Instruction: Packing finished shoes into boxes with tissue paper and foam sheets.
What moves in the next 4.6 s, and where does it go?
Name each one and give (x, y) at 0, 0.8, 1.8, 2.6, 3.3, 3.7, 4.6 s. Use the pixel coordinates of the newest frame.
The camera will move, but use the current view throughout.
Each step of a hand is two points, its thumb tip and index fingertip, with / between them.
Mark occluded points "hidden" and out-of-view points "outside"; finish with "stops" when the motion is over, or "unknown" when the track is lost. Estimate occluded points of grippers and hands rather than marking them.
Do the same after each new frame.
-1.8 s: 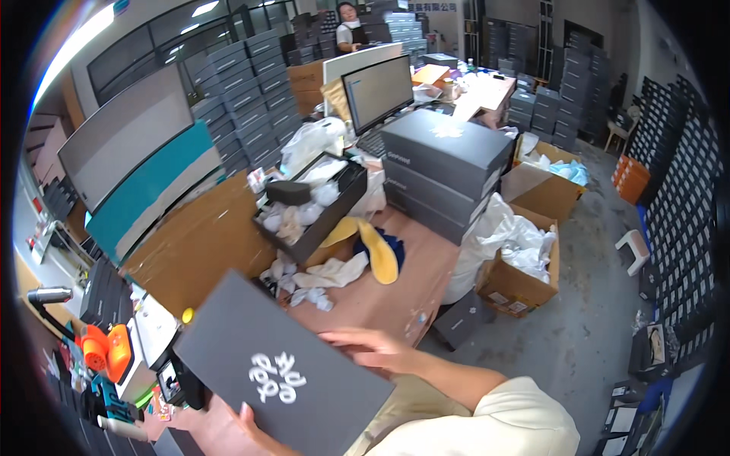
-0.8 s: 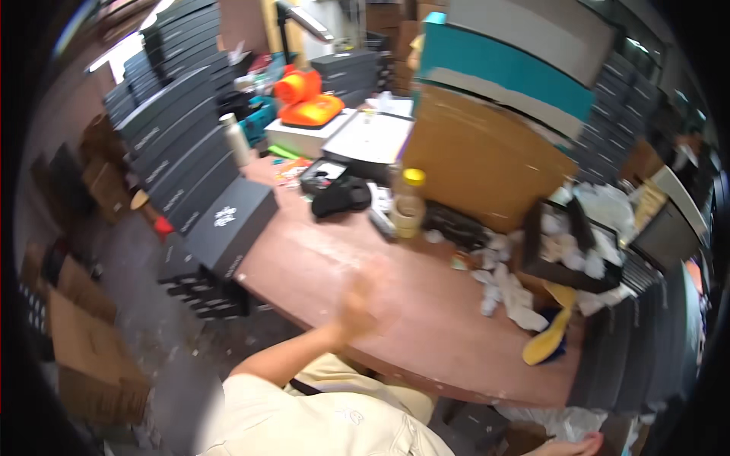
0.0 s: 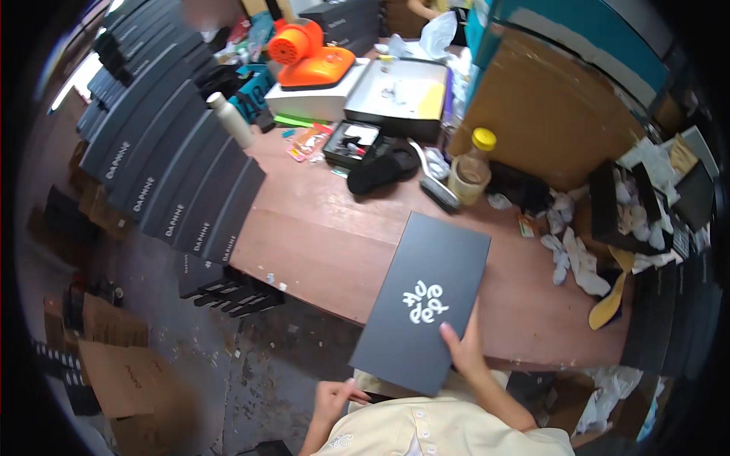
dark gray shoebox lid: (424, 302) (443, 266) (334, 257) (334, 257) (334, 257) (334, 257) hidden
dark gray shoebox base: (424, 310) (481, 301) (470, 331) stops
white ribbed foam sheet: hidden hidden (496, 270) (496, 270) (496, 270) (496, 270) (383, 281)
white fabric dust bag: hidden hidden (462, 290) (440, 273) (443, 279) (347, 231) (320, 357)
black pointed slingback shoe: hidden hidden hidden hidden hidden (541, 326) (561, 302)
left hand: (354, 381)/(357, 380) (375, 350)/(369, 287) (450, 336)/(451, 321) (400, 194)/(434, 190) (371, 248)/(386, 234) (224, 151)/(250, 152) (299, 337)/(299, 333)
right hand: (445, 325)/(470, 292) (456, 354)/(467, 323) (442, 284)/(481, 241) (481, 257)/(501, 216) (457, 346)/(470, 314) (588, 370)/(596, 342) (416, 336)/(429, 306)

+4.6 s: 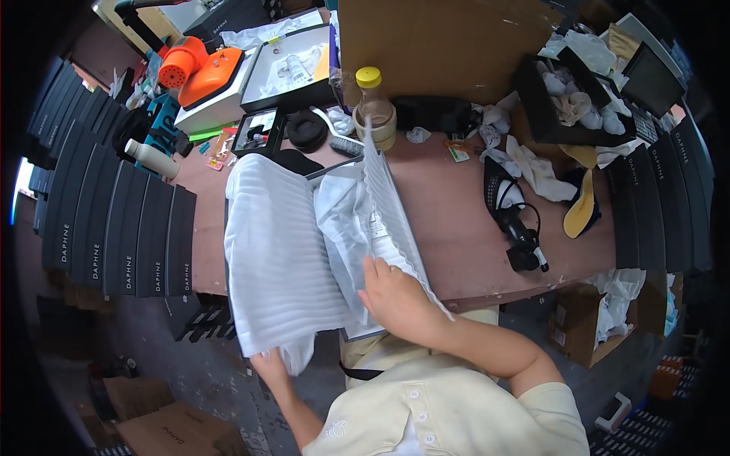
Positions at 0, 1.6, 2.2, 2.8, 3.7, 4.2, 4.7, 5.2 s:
dark gray shoebox base: (367, 268) (367, 268) (367, 268) (367, 268) (372, 252) (340, 253) stops
white ribbed foam sheet: (319, 256) (300, 265) (300, 265) (300, 265) (307, 251) (285, 240) stops
white fabric dust bag: (344, 228) (468, 214) (401, 203) (401, 247) (319, 211) (304, 145) stops
black pointed slingback shoe: hidden hidden hidden hidden (455, 233) (442, 226) stops
left hand: (267, 338)/(267, 335) (439, 291)/(425, 239) (280, 187)/(308, 164) (302, 209)/(333, 186) (352, 278)/(342, 255) (442, 342)/(434, 316) (468, 279)/(465, 256) (477, 275)/(472, 251)
right hand: (367, 302)/(368, 268) (479, 283)/(489, 215) (502, 267)/(515, 241) (470, 322)/(478, 292) (450, 298)/(472, 265) (451, 237)/(450, 229) (452, 218)/(445, 206) (452, 211)/(444, 199)

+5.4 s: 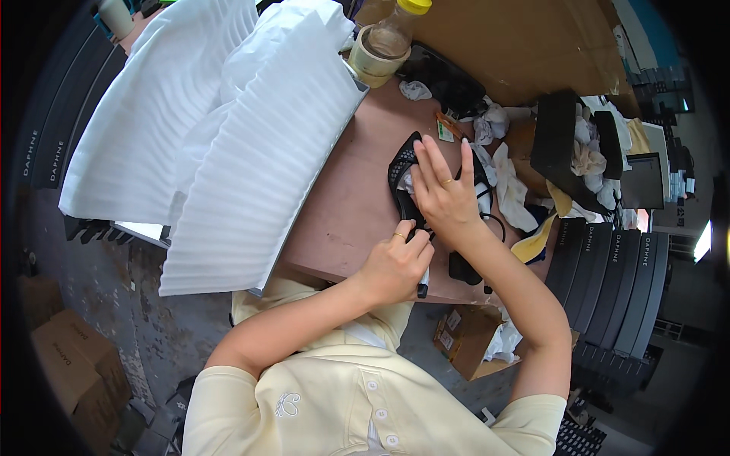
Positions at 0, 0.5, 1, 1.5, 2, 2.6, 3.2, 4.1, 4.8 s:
black pointed slingback shoe: (474, 217) (474, 217) (474, 217) (474, 217) (474, 217) (474, 217) (474, 217) (458, 215) (386, 200)
black pointed slingback shoe: (407, 205) (410, 201) (414, 202) (413, 200) (414, 196) (409, 194) (410, 190) (527, 248) (479, 205)
crumpled white tissue wad: hidden hidden (409, 194) (408, 196) (437, 121) stops
curved white toe insert: (480, 199) (480, 199) (480, 199) (480, 199) (480, 199) (480, 199) (480, 199) (466, 194) (383, 181)
curved white toe insert: (406, 181) (410, 178) (411, 182) (406, 185) (457, 128) stops
left hand: (420, 271)/(424, 245) (422, 263)/(425, 238) (419, 261)/(424, 238) (419, 261)/(422, 237) (414, 273)/(423, 246) (409, 278)/(421, 260) (404, 275)/(412, 257) (434, 244)/(414, 187) (396, 286)/(391, 243)
right hand: (421, 184)/(423, 168) (421, 173)/(425, 160) (424, 207)/(420, 186) (427, 207)/(415, 181) (414, 220)/(428, 191) (365, 190)/(396, 189) (387, 246)/(416, 213) (496, 300)/(519, 287) (393, 206)/(401, 185)

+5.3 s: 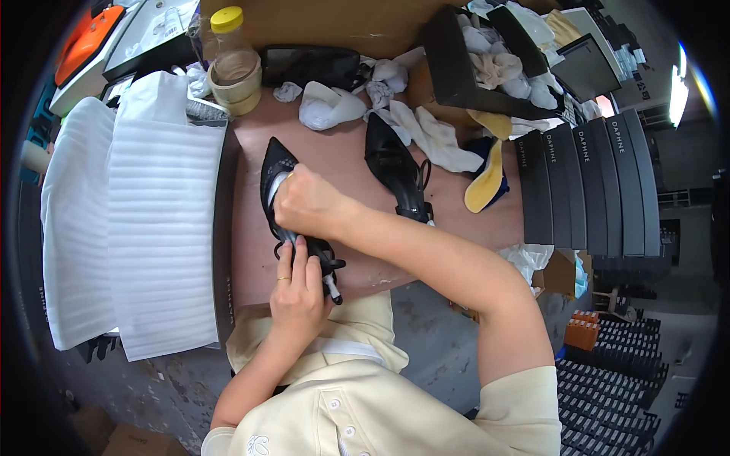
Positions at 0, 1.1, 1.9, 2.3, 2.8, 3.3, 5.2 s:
black pointed slingback shoe: (292, 219) (289, 218) (292, 210) (284, 222) (299, 212) (293, 269) (316, 299)
black pointed slingback shoe: (398, 173) (398, 173) (398, 173) (398, 173) (408, 163) (425, 261) (331, 279)
flat white toe insert: hidden (334, 144) (310, 147) stops
curved white toe insert: (279, 188) (333, 151) (347, 134) stops
left hand: (320, 286)/(312, 257) (331, 286)/(320, 254) (341, 293)/(327, 263) (327, 296)/(303, 253) (314, 229)/(272, 206) (299, 270)/(285, 243) (331, 303)/(339, 292)
right hand: (294, 215)/(298, 207) (332, 215)/(325, 181) (260, 234)/(287, 199) (446, 233)/(437, 238) (422, 197)/(430, 172) (462, 337)/(484, 272) (391, 315)/(377, 285)

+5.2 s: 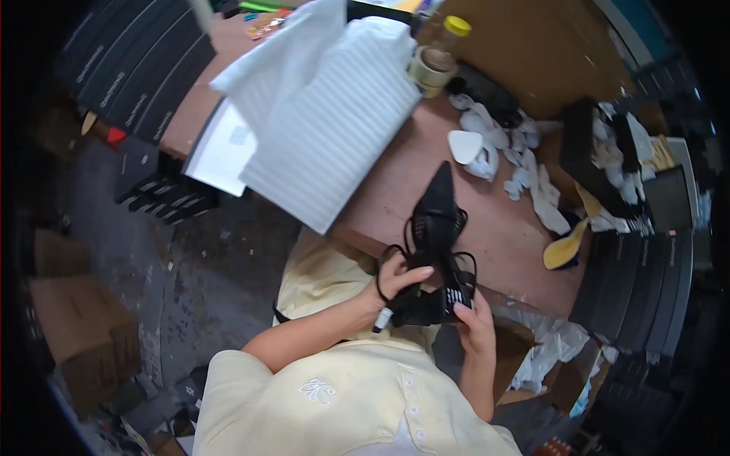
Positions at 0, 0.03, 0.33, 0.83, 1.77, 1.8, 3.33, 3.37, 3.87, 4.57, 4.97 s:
black pointed slingback shoe: (420, 251) (420, 247) (392, 230) (399, 236) (399, 234) (402, 235) (422, 179) (421, 178) (417, 177) stops
black pointed slingback shoe: (445, 239) (444, 240) (498, 247) (486, 236) (503, 223) (506, 223) (532, 142) stops
flat white toe insert: (463, 146) (463, 146) (463, 146) (463, 146) (463, 146) (463, 146) (443, 158) (446, 152) (429, 177) (425, 157) hidden
curved white toe insert: (489, 156) (489, 156) (489, 156) (489, 156) (489, 156) (489, 156) (489, 156) (489, 156) (489, 156) (477, 149) (429, 152)
left hand: (424, 265)/(429, 264) (423, 267)/(429, 264) (374, 246)/(435, 247) (371, 255)/(438, 267) (388, 242)/(426, 244) (389, 245)/(423, 243) (437, 183)/(442, 162) (436, 187)/(438, 170) (419, 240)/(415, 229) (427, 206)/(426, 178) (428, 220)/(422, 195)
right hand: (461, 303)/(455, 280) (461, 300)/(453, 279) (482, 319)/(444, 301) (469, 329)/(428, 304) (461, 306)/(470, 283) (461, 302)/(480, 281) (445, 147)/(442, 131) (450, 141)/(449, 124) (429, 213)/(430, 197) (485, 171)/(484, 145) (415, 183)/(421, 178)

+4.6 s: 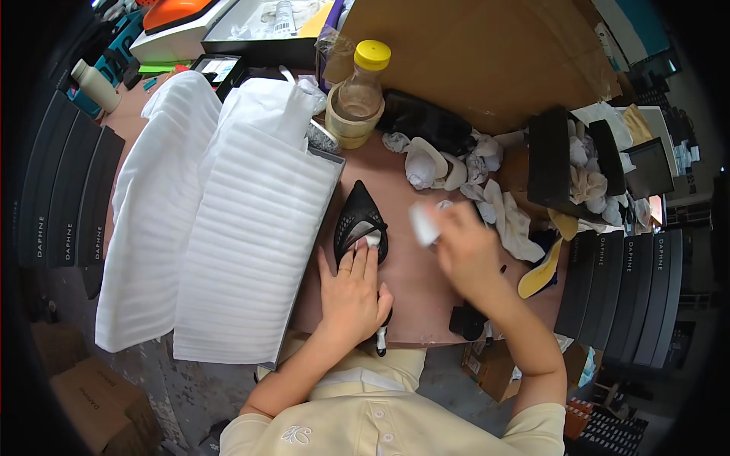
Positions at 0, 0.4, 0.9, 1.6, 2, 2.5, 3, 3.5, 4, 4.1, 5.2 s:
black pointed slingback shoe: (471, 291) (471, 291) (471, 291) (471, 291) (471, 291) (471, 291) (479, 271) (475, 266) (475, 270) (475, 269) (472, 285)
crumpled white tissue wad: (439, 223) (439, 223) (439, 223) (439, 223) (439, 223) (439, 223) (439, 223) (439, 223) (439, 223) (439, 223) (470, 229)
crumpled white tissue wad: (421, 170) (421, 170) (421, 170) (364, 246) (361, 233) hidden hidden hidden hidden hidden hidden
curved white toe insert: (425, 222) (368, 235) (368, 229) (368, 229) (368, 229) (373, 237) (362, 234) stops
flat white toe insert: (428, 154) (428, 154) (428, 154) (428, 154) (428, 154) (438, 165) (521, 252) (470, 249) (478, 253) (478, 253) hidden
curved white toe insert: (453, 172) (453, 172) (453, 172) (453, 172) (453, 172) (453, 172) (453, 172) (453, 172) (476, 174) (487, 199) hidden
left hand: (379, 288)/(372, 256) (382, 307)/(371, 279) (384, 296)/(374, 253) (389, 317)/(377, 286) (377, 314)/(376, 282) (392, 324)/(406, 298) (494, 302)/(492, 275) (470, 340)/(482, 319) (472, 341)/(487, 319) stops
right hand: (440, 236)/(435, 207) (362, 264)/(366, 260) (434, 214)/(440, 182) (361, 267)/(370, 249) (360, 235)/(361, 219) (405, 166)/(411, 165) (527, 258)/(527, 248) (471, 266)/(471, 257) (479, 187)/(483, 175) (497, 208)/(501, 195) (464, 241)/(471, 219)

